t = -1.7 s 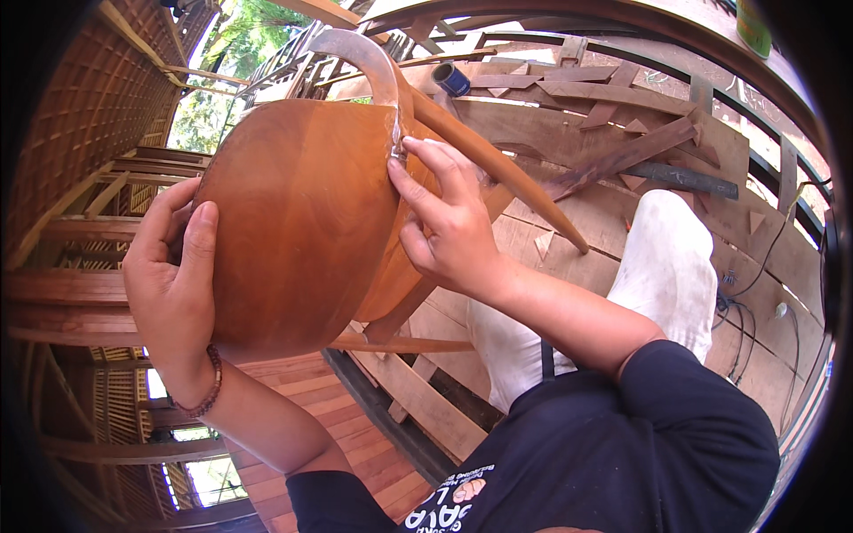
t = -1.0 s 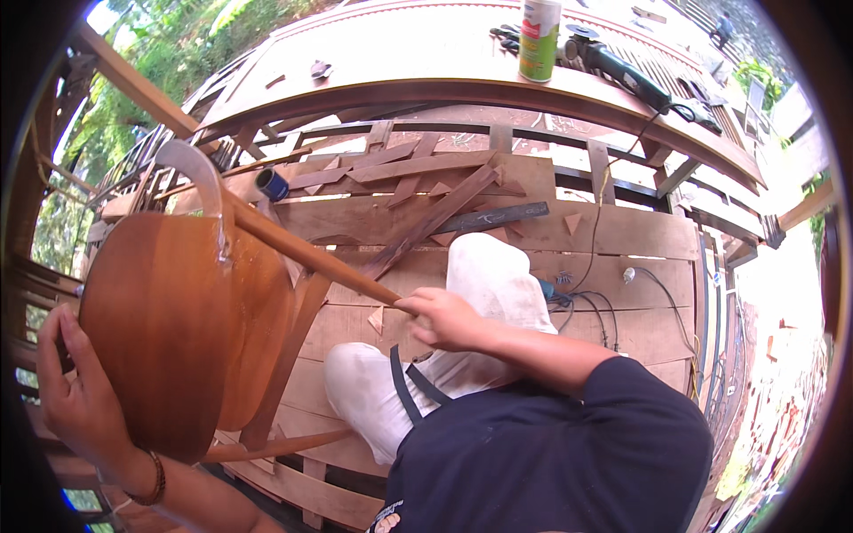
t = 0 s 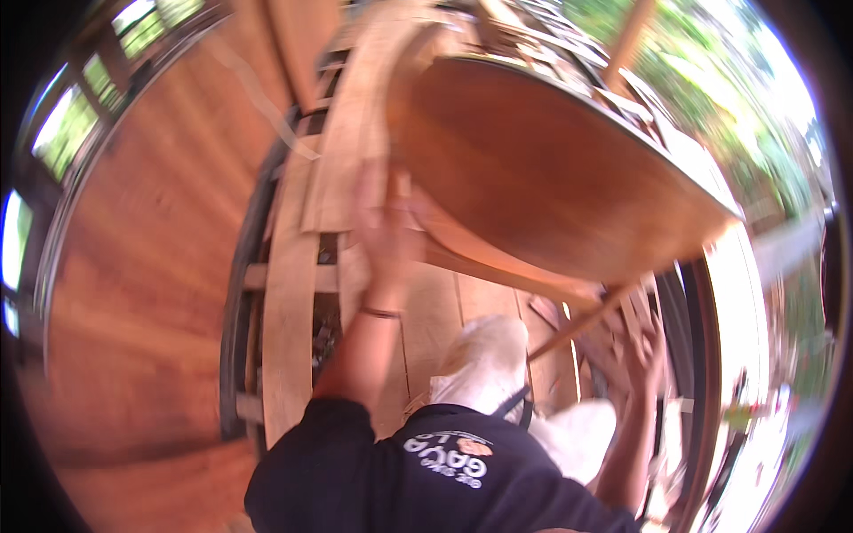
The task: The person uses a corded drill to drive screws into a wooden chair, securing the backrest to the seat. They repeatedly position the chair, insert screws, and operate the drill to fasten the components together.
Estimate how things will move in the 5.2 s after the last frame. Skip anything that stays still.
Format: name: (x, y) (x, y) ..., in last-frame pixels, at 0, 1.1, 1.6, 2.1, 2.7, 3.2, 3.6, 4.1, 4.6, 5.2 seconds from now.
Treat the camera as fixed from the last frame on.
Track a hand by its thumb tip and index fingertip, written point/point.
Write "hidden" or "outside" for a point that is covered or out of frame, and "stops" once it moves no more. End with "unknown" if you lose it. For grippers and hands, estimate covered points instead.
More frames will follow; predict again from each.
wooden armchair: (533, 213) (508, 228) (490, 254) (511, 237) (535, 192) (534, 196) (534, 197) (526, 200) (524, 209) (473, 288)
left hand: (427, 202)/(393, 164) (393, 214)/(388, 210) (380, 241)/(374, 240) (372, 258)/(366, 254) (380, 253)/(374, 251) (378, 256)/(373, 256) (381, 252)/(374, 251) (383, 251)/(378, 251) (385, 252)/(381, 250) (376, 258)/(372, 255)
right hand: (636, 334)/(653, 315) (581, 294)/(589, 288) (589, 303)/(578, 308) (632, 322)/(633, 322) (684, 250)/(669, 245) (683, 253)/(667, 254) (687, 253)/(662, 258) (679, 246)/(654, 253) (669, 257)/(654, 258) (708, 240)/(706, 243)

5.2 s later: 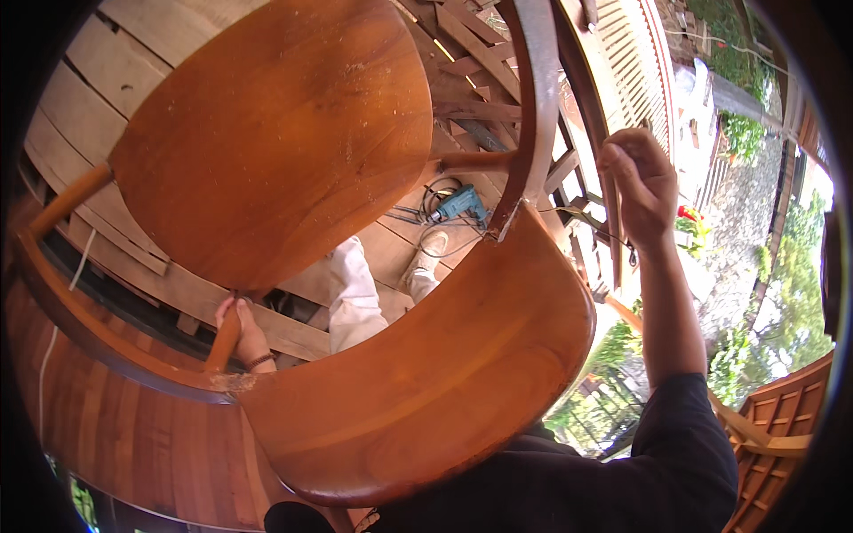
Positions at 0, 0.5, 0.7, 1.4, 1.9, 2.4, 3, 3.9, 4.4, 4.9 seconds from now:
wooden armchair: (313, 233) (276, 203) (263, 189) (267, 168) stops
teal corded drill: (460, 204) (460, 204) (460, 204) (460, 204) (460, 204) (460, 204) (460, 204) (477, 245) (471, 274) (465, 276)
left hand: (239, 302)/(232, 299) (287, 349)/(278, 340) (328, 347)/(317, 336) (379, 336)/(368, 328) (361, 335)/(353, 327) (627, 380)/(644, 360) (560, 333)/(572, 317) (433, 233)/(439, 243) (456, 233)/(456, 239) (453, 236)/(451, 243)
right hand: (599, 157)/(595, 152) (505, 322)/(500, 328) (499, 329)/(494, 339) (506, 313)/(503, 317) (493, 325)/(489, 328) (496, 317)/(495, 328) (482, 269)/(483, 271) (485, 268)/(493, 252) (477, 311)/(476, 279) (473, 308)/(476, 288)

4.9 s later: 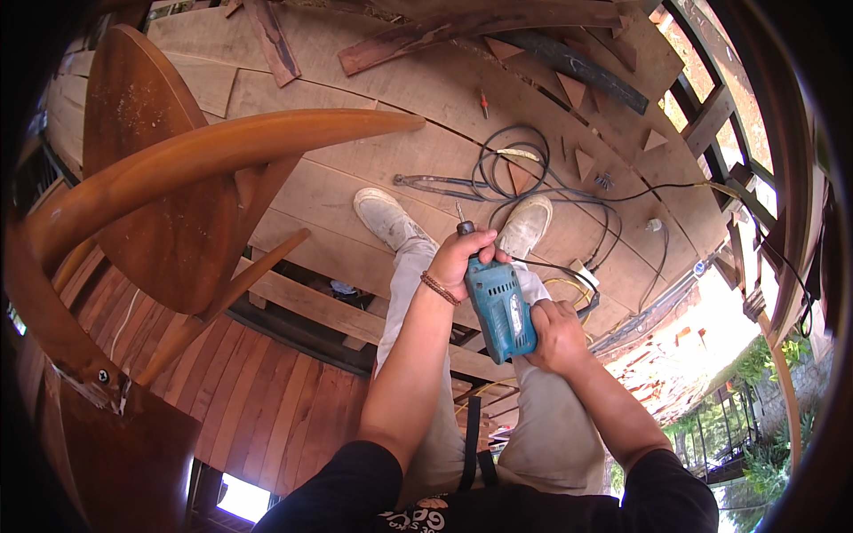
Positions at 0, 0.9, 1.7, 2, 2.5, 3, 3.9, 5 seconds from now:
teal corded drill: (498, 304) (552, 270) (555, 364) outside hidden hidden hidden hidden
orange countersink bit: (484, 103) (484, 103) (442, 207) (400, 441) hidden hidden hidden hidden
left hand: (487, 230)/(483, 243) (501, 108)/(483, 122) (438, 187)/(438, 189) (369, 401)/(394, 402) unknown
right hand: (527, 348)/(533, 318) (547, 335)/(568, 298) (557, 415)/(575, 373) outside/(567, 531) unknown

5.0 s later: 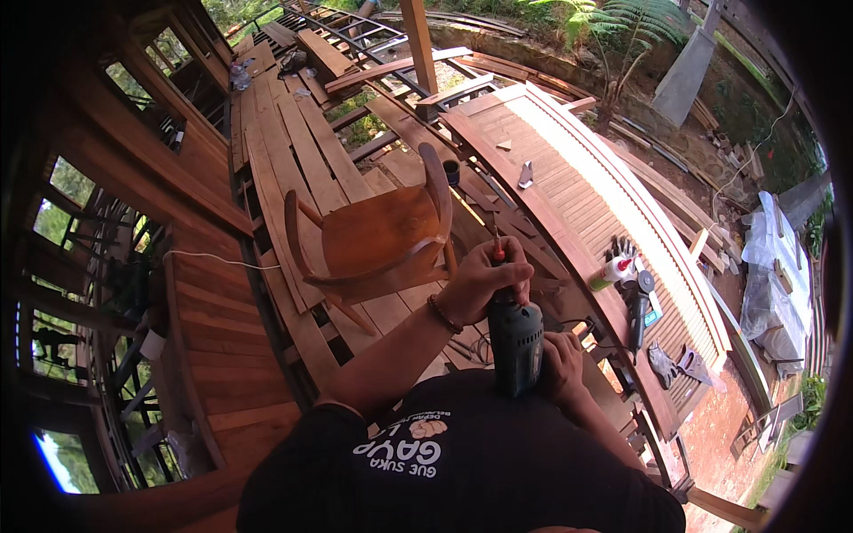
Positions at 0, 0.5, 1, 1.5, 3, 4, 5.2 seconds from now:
wooden armchair: (380, 240) (380, 240) (380, 240) (380, 240) (388, 272) stops
teal corded drill: (514, 340) (508, 337) (491, 295) (498, 252) (486, 220) stops
orange countersink bit: (498, 248) (491, 243) (466, 225) (452, 224) (444, 239) stops
left hand: (529, 262)/(512, 266) (523, 255)/(500, 261) (488, 223)/(479, 229) (466, 219)/(472, 223) (423, 285)/(419, 310) (420, 293)/(417, 314) (420, 293)/(416, 314)
right hand: (534, 360)/(538, 340) (527, 364)/(532, 346) (501, 339)/(514, 301) (505, 278)/(525, 253) (494, 211)/(497, 210) (497, 200)/(497, 204) (500, 202)/(496, 204)

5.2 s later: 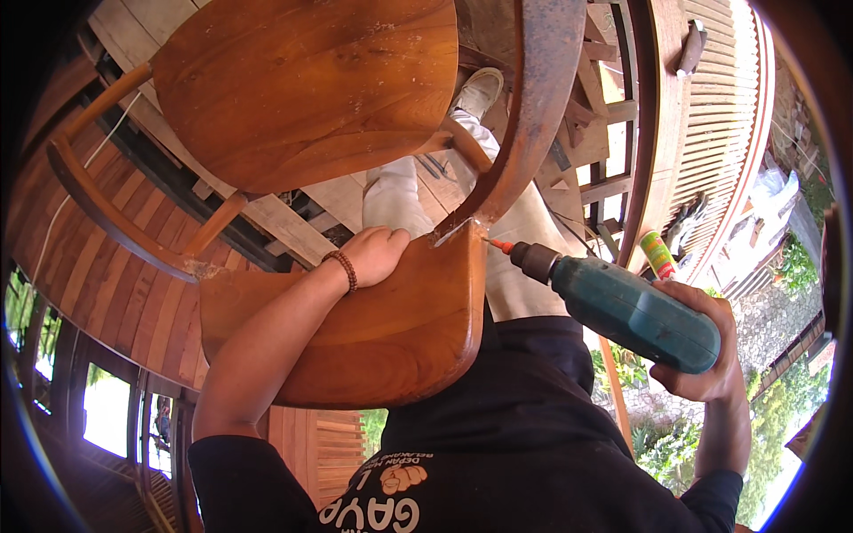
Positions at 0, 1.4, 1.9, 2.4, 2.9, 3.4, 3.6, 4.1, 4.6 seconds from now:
teal corded drill: (626, 309) (638, 253) (639, 240) (637, 249) (634, 270) (625, 290) (621, 296) (606, 318) (596, 325)
right hand: (657, 372)/(658, 284) (692, 299)/(660, 220) (691, 279)/(655, 203) (695, 282)/(659, 212) (686, 316)/(662, 236) (671, 329)/(658, 254) (661, 330)/(654, 262) (641, 371)/(643, 297) (629, 384)/(630, 313)

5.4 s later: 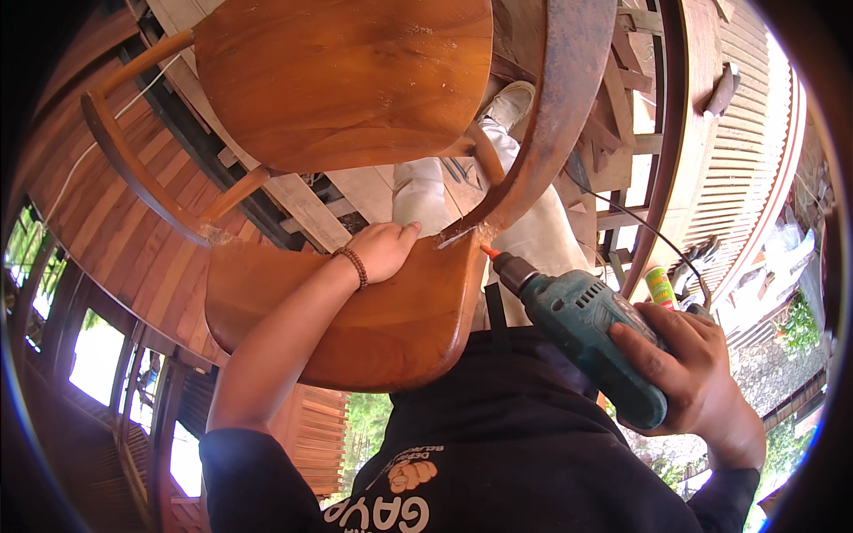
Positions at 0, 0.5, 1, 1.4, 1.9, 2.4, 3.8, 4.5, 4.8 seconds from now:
wooden armchair: (346, 156) (359, 153) (359, 155) (358, 156) (356, 155) (353, 156) (351, 137) (341, 144) (343, 143)
teal corded drill: (586, 340) (582, 345) (580, 345) (577, 349) (583, 341) (580, 348) (577, 368) (556, 379) (548, 378)
orange countersink bit: (488, 251) (486, 253) (486, 253) (486, 254) (487, 252) (487, 254) (527, 259) (498, 262) (496, 262)
left hand: (415, 226)/(395, 247) (415, 230)/(405, 246) (417, 230)/(405, 248) (415, 230)/(402, 246) (414, 232)/(404, 244) (413, 234)/(404, 245) (396, 166)/(399, 161) (416, 215)/(398, 235) (417, 220)/(400, 236)
right hand: (617, 389)/(621, 328) (618, 394)/(610, 341) (620, 387)/(610, 341) (617, 396)/(604, 348) (611, 405)/(613, 336) (606, 404)/(607, 344) (576, 422)/(614, 363) (561, 439)/(596, 377) (546, 448)/(584, 380)

